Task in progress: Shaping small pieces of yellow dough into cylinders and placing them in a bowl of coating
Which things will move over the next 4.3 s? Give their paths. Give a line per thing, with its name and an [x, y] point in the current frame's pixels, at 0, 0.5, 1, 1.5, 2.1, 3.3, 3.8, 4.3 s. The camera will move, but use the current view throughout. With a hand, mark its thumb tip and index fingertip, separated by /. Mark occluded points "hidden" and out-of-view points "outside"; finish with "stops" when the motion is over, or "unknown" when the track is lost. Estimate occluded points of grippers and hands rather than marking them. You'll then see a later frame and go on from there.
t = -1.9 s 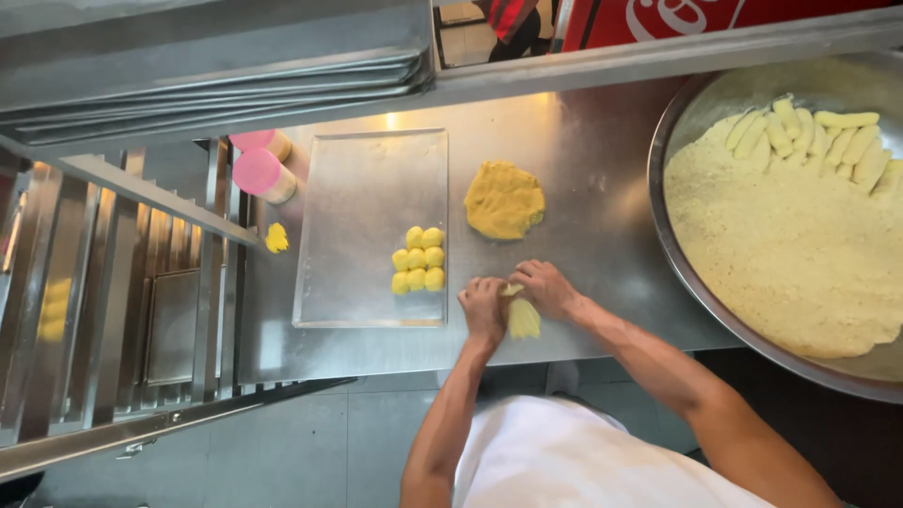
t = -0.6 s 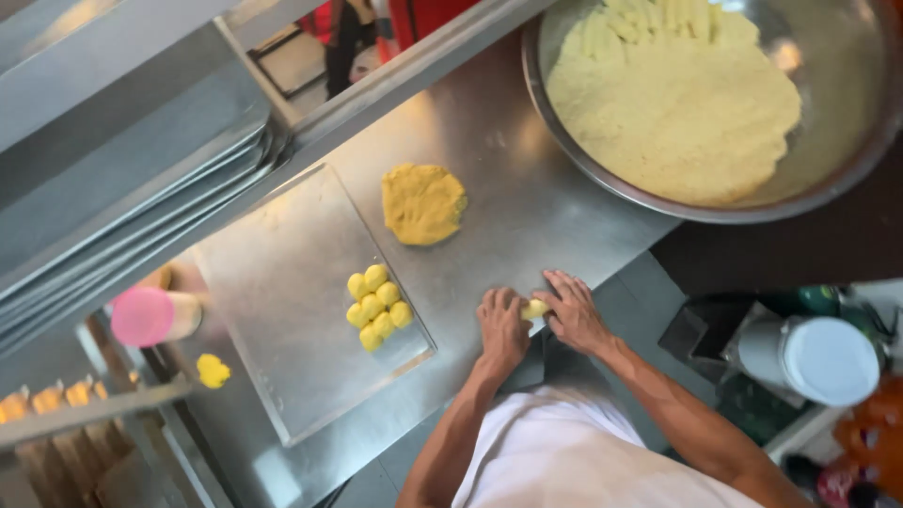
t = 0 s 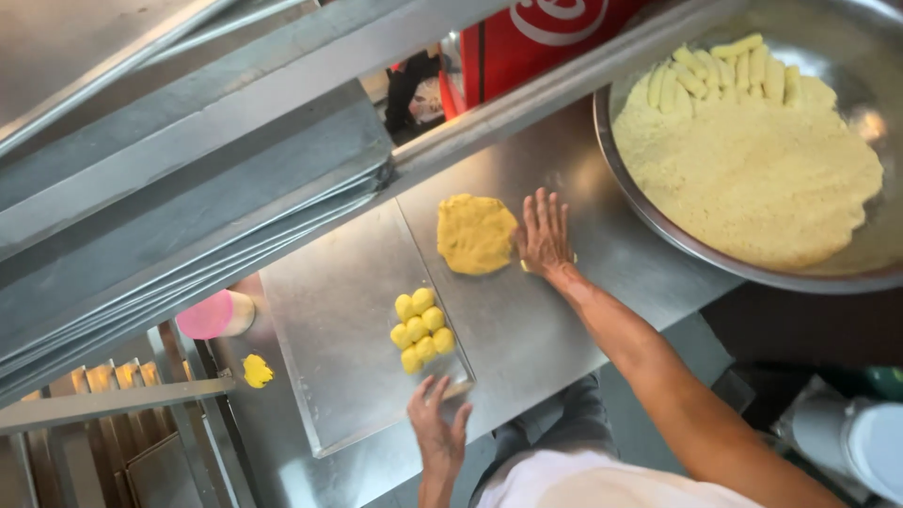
yellow dough piece: [547, 262] [559, 320] [525, 283] [547, 230] [754, 199] stops
yellow dough piece: [401, 336] [401, 336] [401, 336] [401, 336] [401, 336] [535, 311] [529, 306] [530, 315]
left hand: [468, 402]/[446, 376] [577, 341]/[568, 313] [594, 242]/[565, 218] [665, 201]/[652, 186] [398, 340]/[381, 331] [566, 309]/[559, 294] [533, 310]/[519, 303] [513, 342]/[503, 331]
right hand: [514, 234]/[531, 200] [659, 330]/[670, 295] [856, 201]/[813, 175] outside [743, 234]/[720, 219] [560, 306]/[556, 300] [533, 301]/[543, 289] [475, 302]/[478, 281]

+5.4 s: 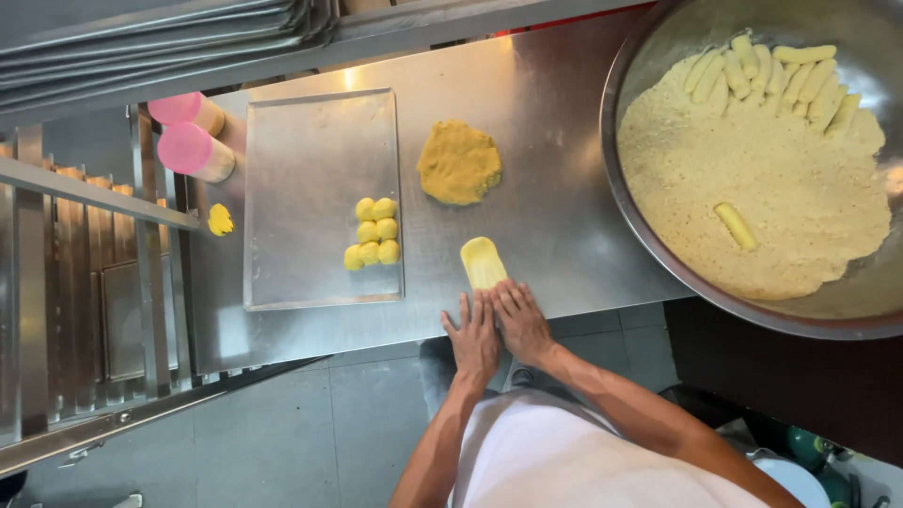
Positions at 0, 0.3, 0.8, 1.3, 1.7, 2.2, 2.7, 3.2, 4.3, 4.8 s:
left hand: [490, 327]/[490, 296] [486, 329]/[485, 302] [425, 288]/[432, 274] [470, 317]/[472, 302] [458, 257]/[452, 237] [478, 263]/[477, 252] [470, 260]/[467, 259] [425, 246]/[429, 232] [473, 240]/[468, 226] [482, 273]/[480, 259]
right hand: [500, 315]/[492, 293] [492, 249]/[491, 251] [463, 194]/[468, 174] [472, 194]/[476, 195] [474, 256]/[474, 241] [485, 256]/[483, 253] [502, 252]/[500, 250] [460, 227]/[463, 227] [478, 239]/[472, 222] [487, 269]/[490, 256]

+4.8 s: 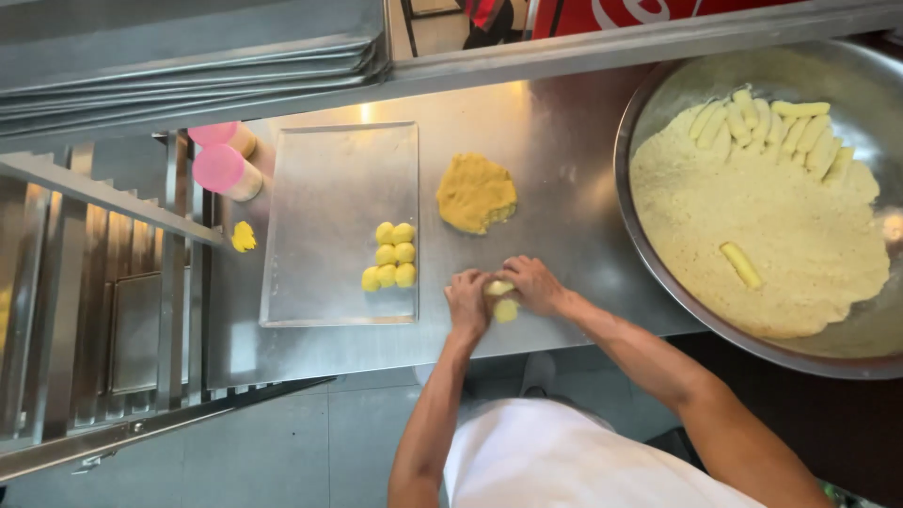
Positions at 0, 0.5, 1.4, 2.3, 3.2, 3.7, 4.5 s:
yellow dough piece: [502, 296] [501, 330] [526, 293] [534, 299] [676, 243] stops
yellow dough piece: [371, 278] [371, 278] [371, 278] [371, 278] [362, 265] [483, 272] [487, 276]
left hand: [494, 302]/[492, 288] [498, 332]/[493, 308] [413, 287]/[410, 262] [519, 294]/[528, 284] [366, 261]/[362, 256] [484, 268]/[480, 263] [484, 298]/[479, 283]
right hand: [499, 298]/[503, 286] [514, 327]/[504, 304] [493, 270]/[519, 245] [552, 309]/[566, 287] [574, 236]/[584, 227] [488, 262]/[489, 266] [461, 234]/[464, 230]

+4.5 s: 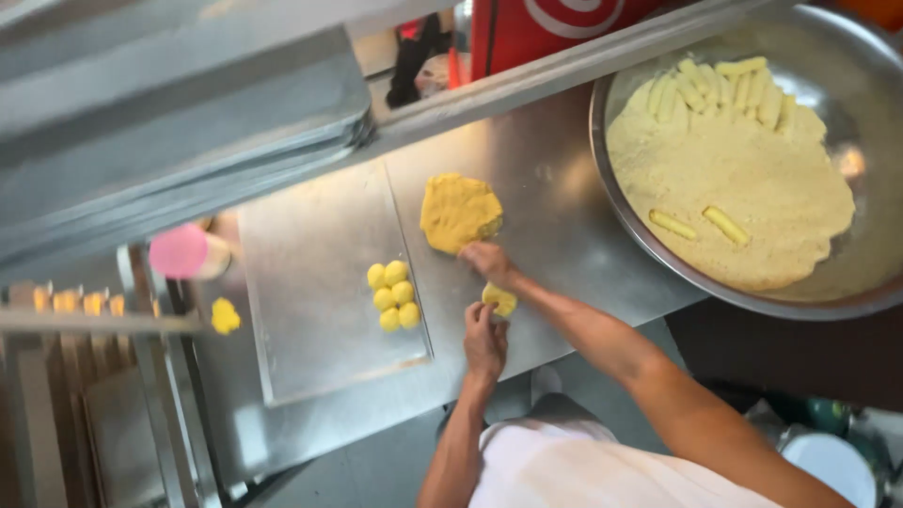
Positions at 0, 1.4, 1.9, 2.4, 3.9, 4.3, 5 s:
yellow dough piece: [498, 298] [507, 311] [507, 311] [511, 311] [507, 309] [510, 303] [502, 284]
left hand: [504, 323]/[495, 309] [466, 340]/[467, 322] [503, 372]/[500, 353] [481, 325]/[480, 304] [498, 296]/[489, 279] [519, 320]/[512, 298] [512, 298]/[510, 291]
right hand: [470, 268]/[471, 262] [484, 227]/[484, 227] [497, 231]/[495, 212] [508, 295]/[507, 277] [500, 287]/[490, 269] [529, 311]/[515, 300] [516, 294]/[509, 290]

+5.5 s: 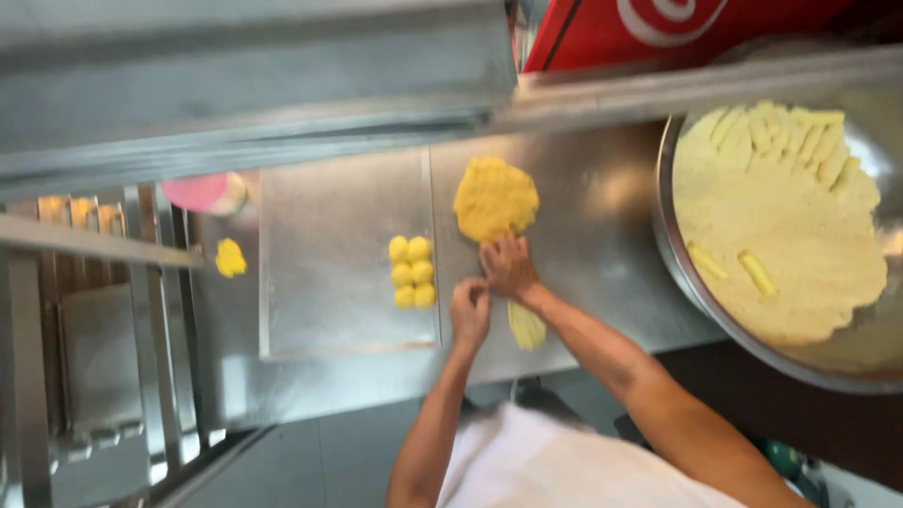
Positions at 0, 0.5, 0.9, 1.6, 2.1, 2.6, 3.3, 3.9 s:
yellow dough piece: [526, 322] [536, 324] [537, 322] [537, 332] [541, 339] [558, 360] [562, 244] [574, 309]
left hand: [487, 294]/[487, 284] [528, 315]/[525, 294] [520, 316]/[524, 297] [523, 312]/[524, 301] [534, 351]/[533, 339] [554, 372]/[557, 352] [442, 343]/[431, 319] [549, 332]/[551, 298]
right hand: [484, 256]/[486, 253] [537, 313]/[535, 293] [535, 312]/[533, 295] [533, 312]/[534, 299] [548, 346]/[553, 330] [565, 365]/[557, 345] [534, 217]/[560, 187] [647, 354]/[672, 324]

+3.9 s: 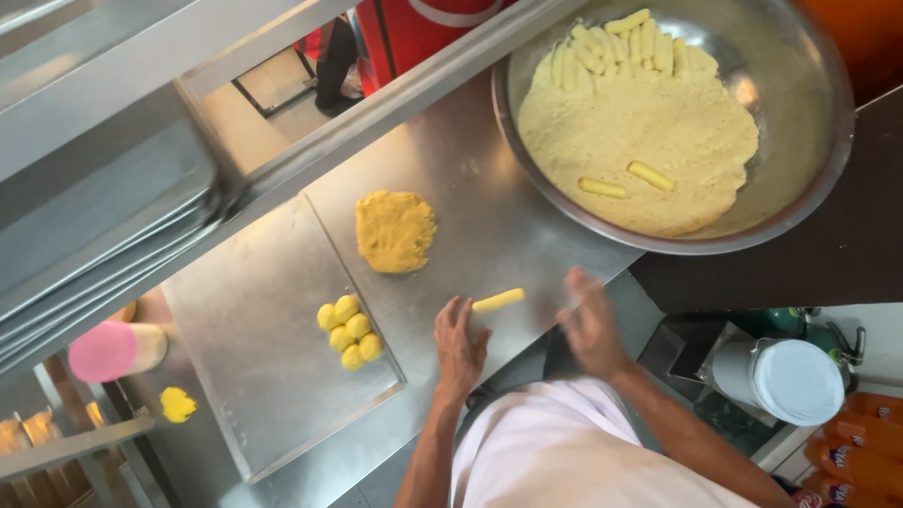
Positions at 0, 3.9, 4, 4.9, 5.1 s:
yellow dough piece: [497, 301] [614, 201] stops
yellow dough piece: [329, 316] [331, 304] [328, 305] [459, 305] [460, 298]
left hand: [486, 332]/[470, 302] [329, 308]/[324, 299] [326, 308]/[323, 299] [446, 327]/[433, 317] [464, 338]/[450, 326]
right hand: [563, 313]/[570, 277] [637, 147]/[619, 142] [637, 147]/[619, 142] [404, 291]/[405, 267] [399, 301]/[401, 281]

